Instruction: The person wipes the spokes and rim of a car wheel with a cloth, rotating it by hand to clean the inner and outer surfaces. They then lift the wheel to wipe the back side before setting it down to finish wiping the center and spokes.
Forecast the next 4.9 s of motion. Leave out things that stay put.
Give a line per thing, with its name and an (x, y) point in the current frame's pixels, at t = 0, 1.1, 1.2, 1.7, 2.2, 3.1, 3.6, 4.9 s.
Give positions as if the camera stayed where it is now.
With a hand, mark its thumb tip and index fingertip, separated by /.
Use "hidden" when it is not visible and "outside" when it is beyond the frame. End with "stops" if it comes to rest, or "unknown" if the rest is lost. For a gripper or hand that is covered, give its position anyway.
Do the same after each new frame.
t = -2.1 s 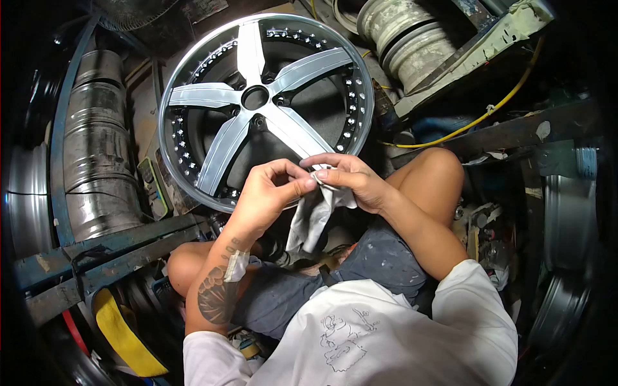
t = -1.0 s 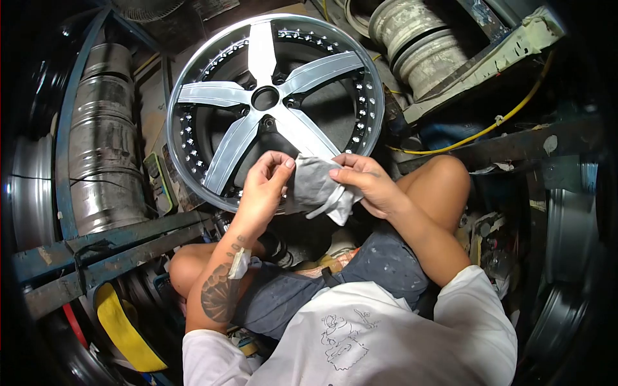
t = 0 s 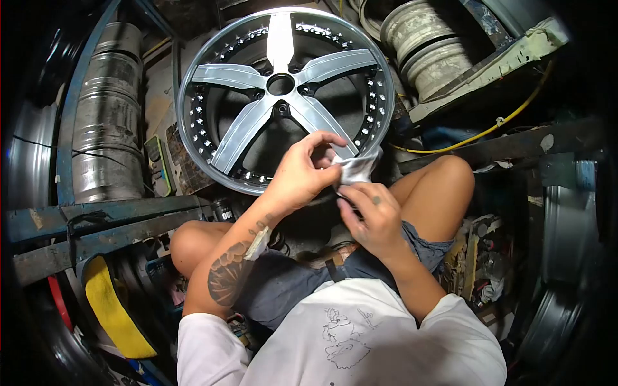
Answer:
white wiping cloth: (356, 169) (308, 183) (307, 184) (340, 169) (273, 193) (313, 184) (309, 183) (301, 184)
left hand: (342, 172)/(342, 146) (293, 200)/(303, 193) (287, 197)/(294, 192) (225, 166)/(227, 157) (238, 129)/(234, 120) (191, 143)/(196, 140) (160, 135)/(163, 136) (128, 153)/(136, 150)
right hand: (345, 205)/(345, 190) (309, 202)/(322, 178) (317, 196)/(318, 174) (336, 184)/(325, 171) (285, 196)/(279, 186) (306, 188)/(310, 187) (301, 186)/(305, 184) (283, 192)/(282, 187)

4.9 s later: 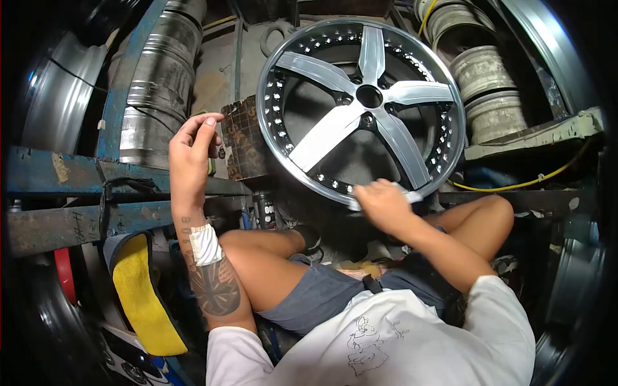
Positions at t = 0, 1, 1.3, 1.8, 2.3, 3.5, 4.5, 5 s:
white wiping cloth: (382, 199) (348, 196) (400, 196) (392, 194) (369, 192) (404, 190) (367, 191) (350, 191)
left hand: (215, 120)/(223, 119) (271, 109)/(275, 108) (266, 113)/(270, 112) (280, 111)/(280, 106) (309, 106)/(308, 97) (251, 108)/(257, 104) (250, 106)/(256, 100) (285, 99)/(289, 94)
right hand: (362, 202)/(364, 197) (315, 190)/(319, 187) (382, 206)/(383, 199) (364, 204)/(363, 190) (339, 195)/(338, 184) (376, 209)/(379, 197) (338, 206)/(346, 188) (316, 186)/(319, 178)

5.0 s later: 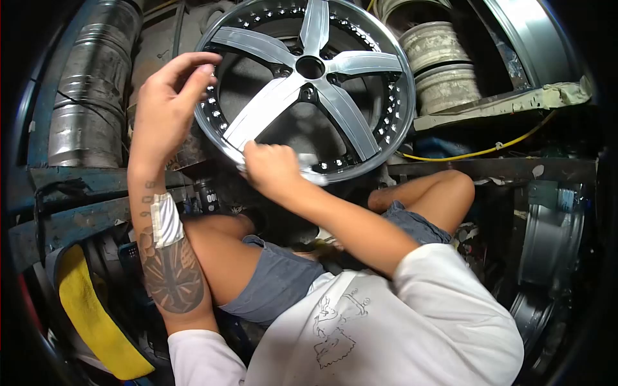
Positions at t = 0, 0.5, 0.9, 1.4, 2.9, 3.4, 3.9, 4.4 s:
white wiping cloth: (292, 168) (279, 170) (340, 166) (305, 175) (207, 126) (301, 169) (187, 51) (329, 167)
left hand: (211, 66)/(217, 62) (190, 72)/(197, 64) (163, 104)/(171, 96) (174, 85)/(181, 80) (170, 74)/(177, 69) (97, 108)/(94, 97) (105, 87)/(99, 86) (109, 89)/(112, 78)
right hand: (254, 165)/(257, 156) (253, 168)/(258, 156) (336, 193)/(327, 184) (303, 191)/(298, 184) (207, 147)/(205, 139) (300, 196)/(300, 190) (194, 49)/(192, 48) (335, 194)/(325, 185)

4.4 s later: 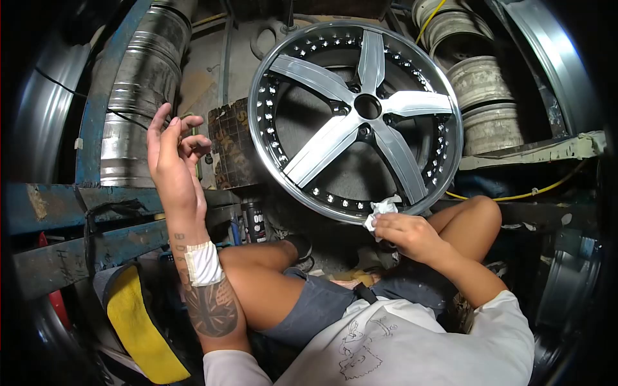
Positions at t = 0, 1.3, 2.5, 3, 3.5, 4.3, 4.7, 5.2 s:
white wiping cloth: (382, 212) (260, 56) (348, 207) (335, 216) (394, 218) (392, 214) (406, 208) (401, 206)
left hand: (173, 120)/(173, 105) (167, 97)/(158, 87) (230, 73)/(227, 58) (234, 68)/(234, 53) (216, 74)/(221, 59) (180, 94)/(187, 79) (221, 78)/(228, 64) (281, 61)/(282, 52)
right hand: (385, 238)/(377, 229) (272, 54)/(272, 52) (327, 223)/(320, 201) (333, 224)/(338, 208) (395, 220)/(392, 214) (371, 234)/(375, 218) (395, 224)/(394, 212) (394, 229)/(392, 206)

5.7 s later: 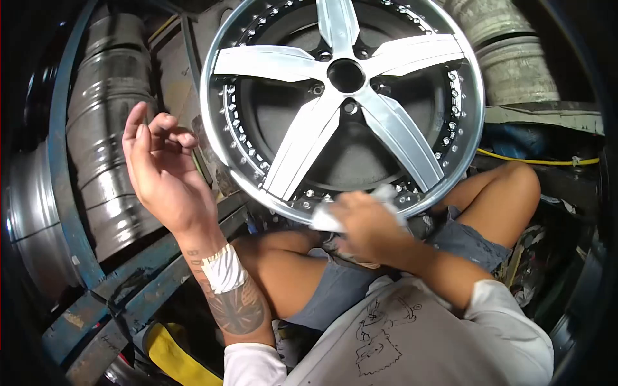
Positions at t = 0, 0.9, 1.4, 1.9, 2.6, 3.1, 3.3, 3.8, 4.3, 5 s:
white wiping cloth: (350, 209) (322, 210) (333, 224) (385, 222) (313, 211) (384, 213) (347, 218) (465, 160) (429, 192) (391, 215)
left hand: (137, 132)/(144, 104) (149, 128)/(143, 107) (172, 124)/(147, 98) (161, 143)/(140, 118) (245, 94)/(209, 64) (206, 101)/(178, 73) (209, 100)/(184, 75) (186, 145)/(166, 115) (210, 111)/(186, 86) (235, 120)/(207, 86)
right hand: (339, 242)/(334, 215) (309, 225)/(307, 210) (323, 242)/(323, 216) (375, 236)/(375, 222) (304, 217)/(309, 212) (376, 218)/(379, 210) (339, 219)/(341, 212) (465, 166)/(463, 154) (414, 217)/(407, 200) (385, 237)/(378, 218)

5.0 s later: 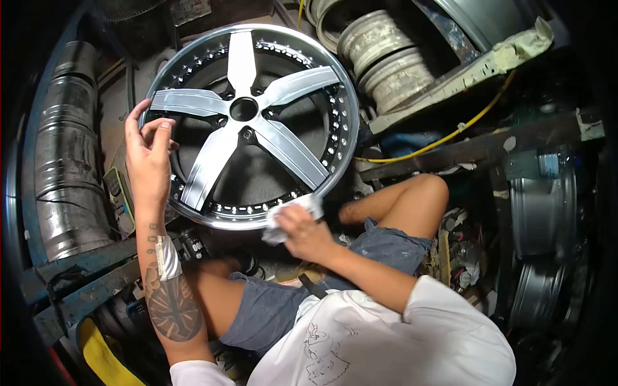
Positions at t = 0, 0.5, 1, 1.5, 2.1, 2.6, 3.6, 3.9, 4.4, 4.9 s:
white wiping cloth: (290, 215) (347, 159) (334, 175) (265, 219) (276, 209) (292, 209) (276, 209) (269, 218) (308, 203) (302, 204)
left hand: (165, 121)/(152, 101) (160, 111)/(145, 96) (149, 117)/(136, 100) (154, 121)/(141, 104) (158, 112)/(147, 96) (137, 135)/(126, 117) (116, 134)/(108, 122) (133, 117)/(123, 104) (116, 138)/(113, 122) (104, 140)/(100, 126)
right hand: (290, 238)/(277, 217) (343, 182)/(334, 164) (340, 193)/(329, 167) (262, 245)/(253, 214) (265, 232)/(269, 228) (295, 218)/(297, 214) (258, 227)/(257, 219) (261, 229)/(257, 221) (298, 231)/(293, 212) (292, 219)/(290, 209)

